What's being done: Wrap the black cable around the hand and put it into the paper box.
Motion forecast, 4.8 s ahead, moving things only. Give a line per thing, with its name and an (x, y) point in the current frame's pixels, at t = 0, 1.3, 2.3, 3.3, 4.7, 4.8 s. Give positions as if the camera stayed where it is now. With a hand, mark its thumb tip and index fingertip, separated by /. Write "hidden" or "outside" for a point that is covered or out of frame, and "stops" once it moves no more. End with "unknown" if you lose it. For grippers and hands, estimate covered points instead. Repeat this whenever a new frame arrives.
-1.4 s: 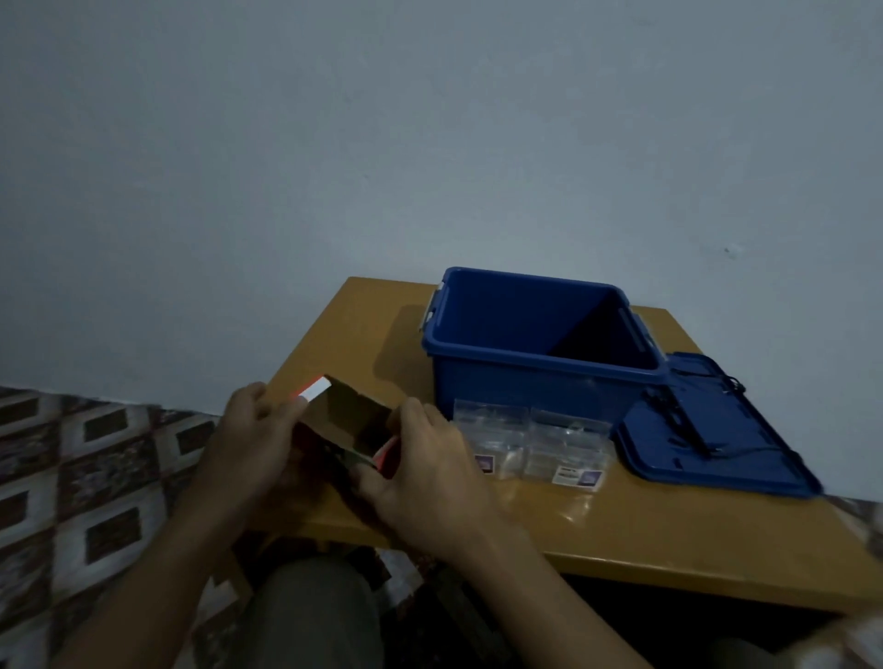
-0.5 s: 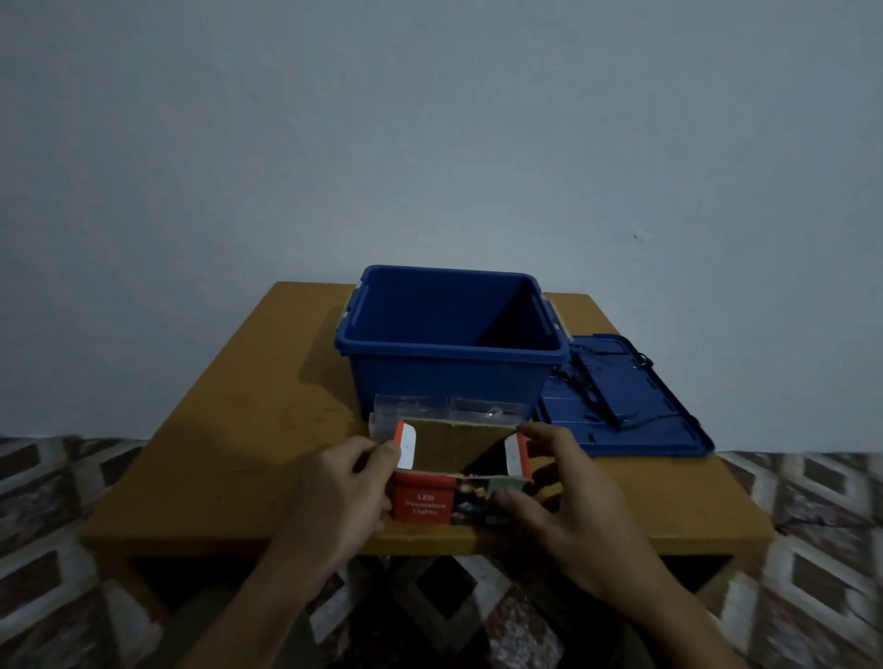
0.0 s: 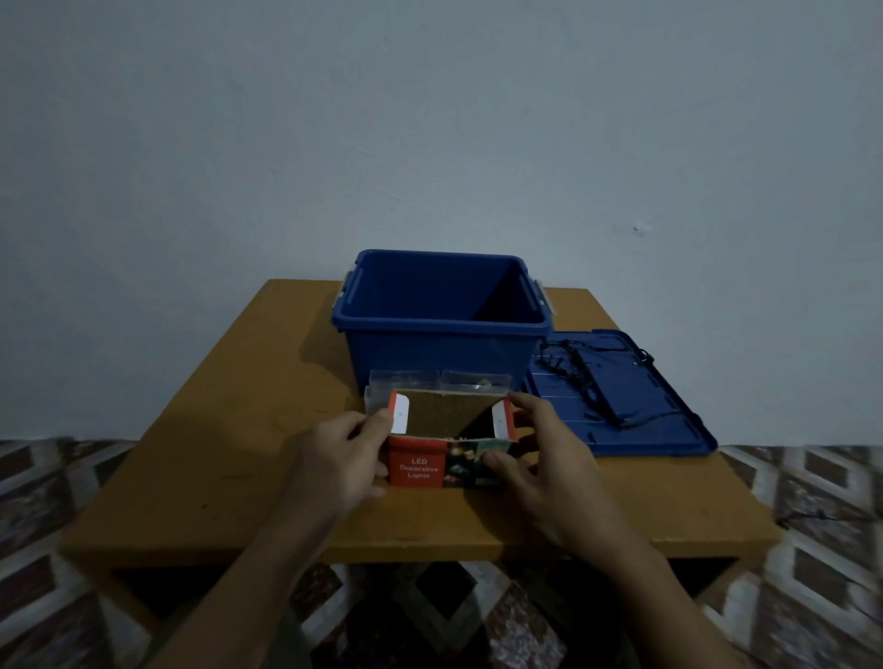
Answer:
black string-light cable: (604, 393) (653, 403) (709, 305) (489, 321) (460, 371) (402, 403)
left hand: (386, 406)/(393, 436) (647, 420)/(639, 417) (695, 326)/(691, 366) (514, 412)/(575, 386) (590, 379)/(607, 500) (567, 350)/(697, 357)
right hand: (487, 447)/(507, 384) (673, 410)/(657, 418) (804, 309)/(798, 325) (581, 216)/(576, 268) (508, 330)/(493, 374) (490, 386)/(474, 434)

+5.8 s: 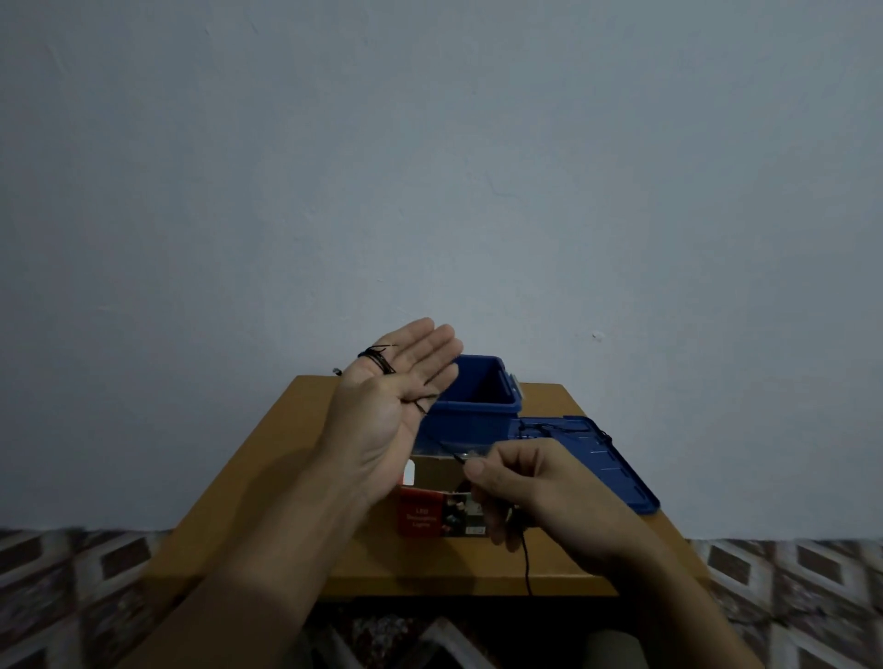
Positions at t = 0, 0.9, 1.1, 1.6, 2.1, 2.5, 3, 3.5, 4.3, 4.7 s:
black string-light cable: (386, 368) (459, 429) (461, 425) (459, 425) (441, 421) (438, 400) (418, 383) (418, 385) (447, 421) (448, 430)
left hand: (426, 382)/(435, 324) (469, 422)/(493, 444) (475, 349)/(485, 460) (470, 344)/(441, 457) (472, 357)/(524, 424) (458, 362)/(502, 355) (407, 327)/(462, 336) (428, 350)/(456, 360) (457, 349)/(469, 438) (462, 369)/(457, 455)
right hand: (467, 464)/(482, 502) (492, 367)/(520, 407) (485, 344)/(514, 388) (484, 344)/(503, 378) (465, 389)/(460, 426) (455, 447)/(452, 475) (449, 457)/(450, 489) (457, 441)/(477, 475) (461, 378)/(477, 408) (467, 367)/(468, 387)

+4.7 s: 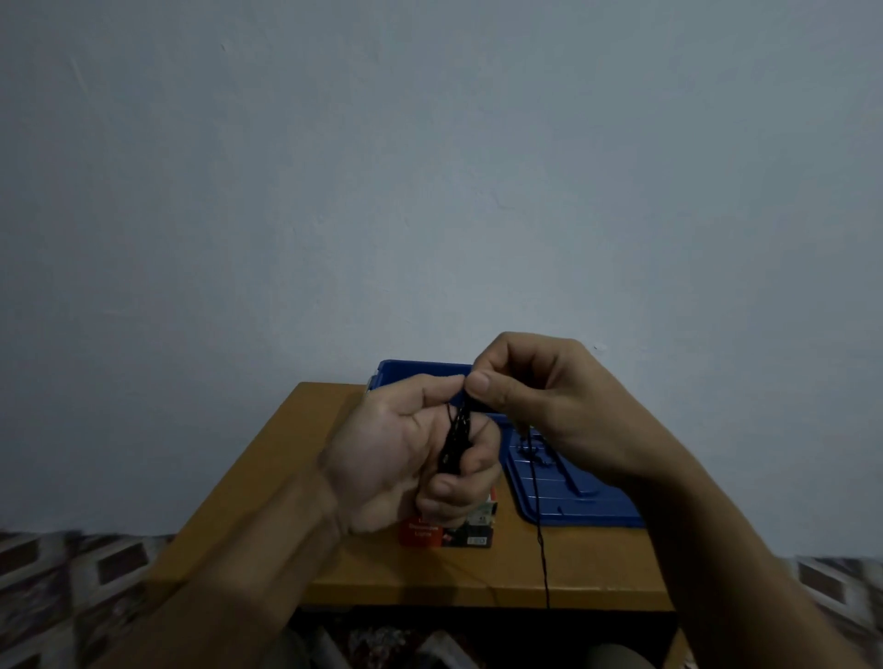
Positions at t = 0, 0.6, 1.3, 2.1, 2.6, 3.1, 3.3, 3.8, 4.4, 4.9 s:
black string-light cable: (455, 440) (460, 453) (436, 398) (424, 393) (444, 439) (454, 412) (454, 419) (454, 405) (440, 399) (431, 387)
left hand: (470, 380)/(465, 464) (484, 391)/(547, 448) (441, 347)/(484, 349) (396, 325)/(448, 342) (436, 346)/(511, 446) (471, 351)/(442, 440) (457, 350)/(525, 412) (480, 376)/(516, 347) (455, 375)/(484, 339) (364, 303)/(433, 327)
right hand: (475, 378)/(475, 397) (468, 441)/(447, 450) (450, 463)/(450, 494) (472, 447)/(510, 484) (484, 375)/(497, 408) (479, 388)/(470, 416) (477, 442)/(457, 455) (457, 467)/(452, 486) (458, 464)/(457, 490) (471, 440)/(507, 484)

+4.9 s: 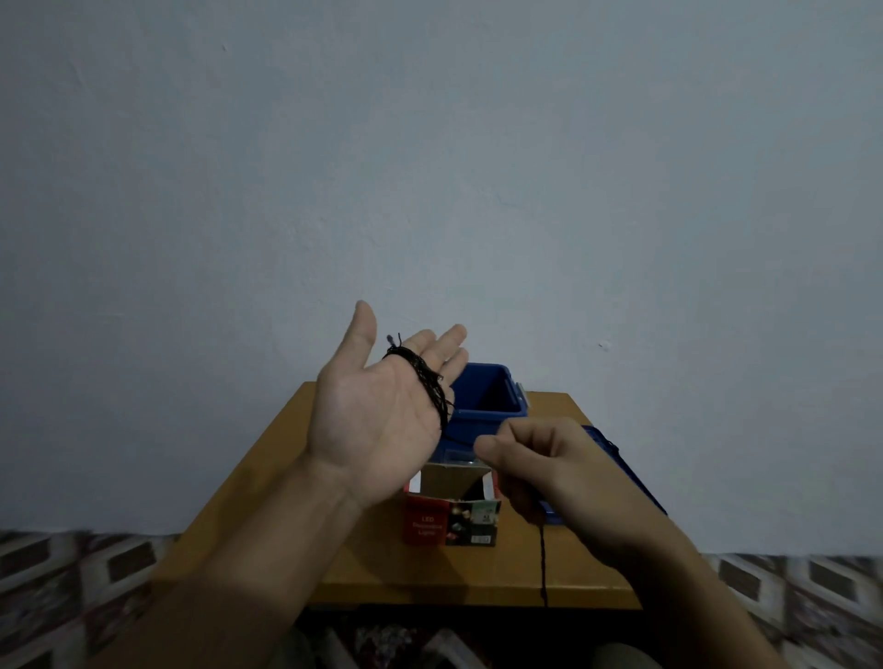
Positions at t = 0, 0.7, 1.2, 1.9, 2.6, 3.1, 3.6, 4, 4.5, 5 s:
black string-light cable: (432, 385) (454, 411) (460, 434) (465, 422) (445, 392) (433, 382) (443, 394) (460, 432) (464, 423) (465, 439)
left hand: (364, 301)/(434, 325) (411, 317)/(478, 365) (462, 341)/(506, 456) (478, 366)/(552, 400) (417, 315)/(485, 333) (375, 307)/(438, 329) (405, 316)/(454, 342) (455, 343)/(522, 430) (474, 347)/(455, 451) (456, 333)/(539, 449)
right hand: (472, 438)/(509, 482) (491, 389)/(506, 426) (484, 373)/(487, 396) (488, 441)/(461, 441) (463, 454)/(463, 485) (472, 451)/(490, 488) (495, 418)/(539, 453) (503, 388)/(507, 414) (495, 385)/(488, 397) (487, 410)/(475, 435)

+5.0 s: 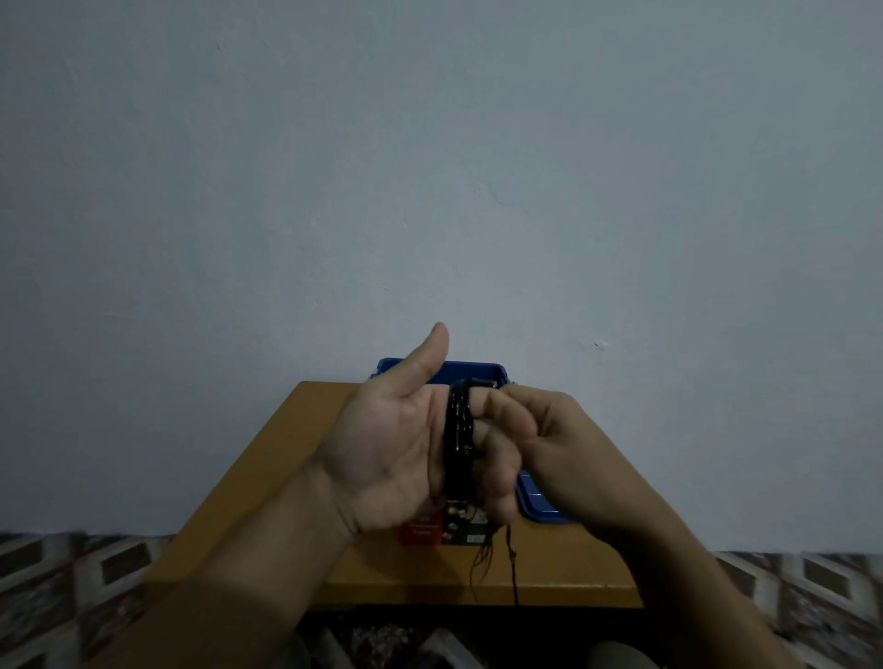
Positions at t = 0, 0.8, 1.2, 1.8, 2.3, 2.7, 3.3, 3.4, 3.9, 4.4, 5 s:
black string-light cable: (459, 439) (443, 398) (430, 382) (425, 373) (443, 424) (452, 464) (437, 462) (434, 461) (451, 460) (458, 431) (437, 409)
left hand: (450, 332)/(533, 448) (445, 344)/(494, 336) (404, 311)/(470, 322) (399, 300)/(456, 313) (438, 344)/(467, 370) (478, 381)/(500, 463) (475, 452)/(450, 476) (478, 447)/(449, 475) (476, 415)/(494, 494) (470, 362)/(533, 416) (420, 348)/(479, 347)
right hand: (482, 409)/(470, 434) (451, 479)/(454, 492) (449, 489)/(453, 486) (456, 476)/(453, 491) (469, 451)/(464, 462) (479, 417)/(481, 441) (487, 411)/(468, 389) (489, 408)/(474, 395) (478, 430)/(469, 448) (453, 488)/(452, 507) (455, 486)/(458, 522)

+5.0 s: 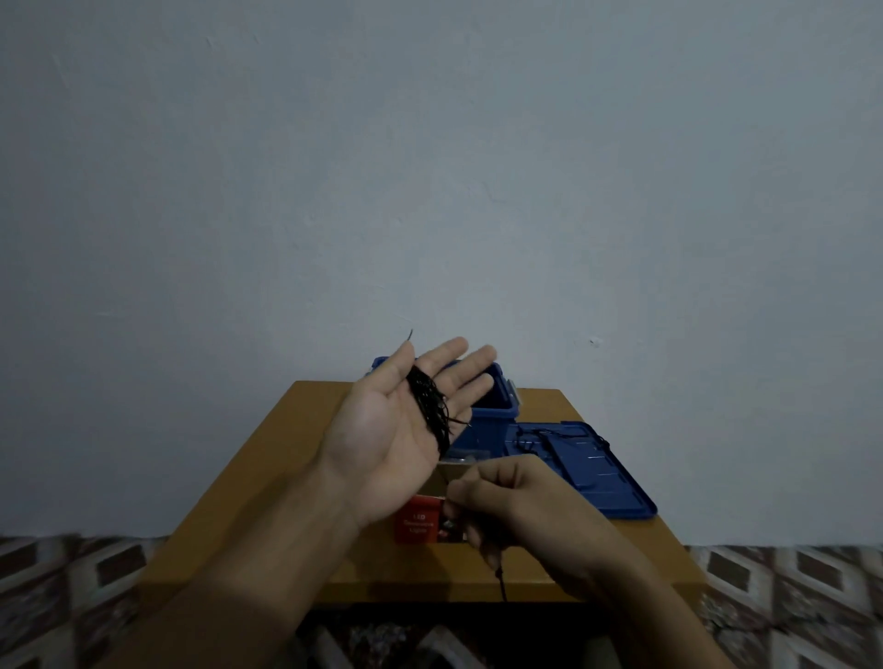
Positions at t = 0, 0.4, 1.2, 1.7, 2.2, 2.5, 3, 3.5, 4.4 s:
black string-light cable: (430, 407) (430, 396) (451, 436) (445, 463) (443, 445) (451, 431) (446, 395) (430, 386) (438, 406)
left hand: (413, 346)/(473, 345) (418, 338)/(456, 325) (480, 374)/(510, 402) (469, 379)/(498, 511) (463, 384)/(497, 464) (467, 363)/(544, 412) (388, 307)/(483, 342) (357, 307)/(451, 336) (402, 327)/(447, 358)
right hand: (449, 484)/(452, 520) (460, 448)/(490, 490) (478, 395)/(487, 428) (486, 389)/(486, 413) (486, 401)/(475, 416) (482, 449)/(450, 441) (448, 476)/(444, 491) (457, 473)/(443, 489) (505, 392)/(551, 428)

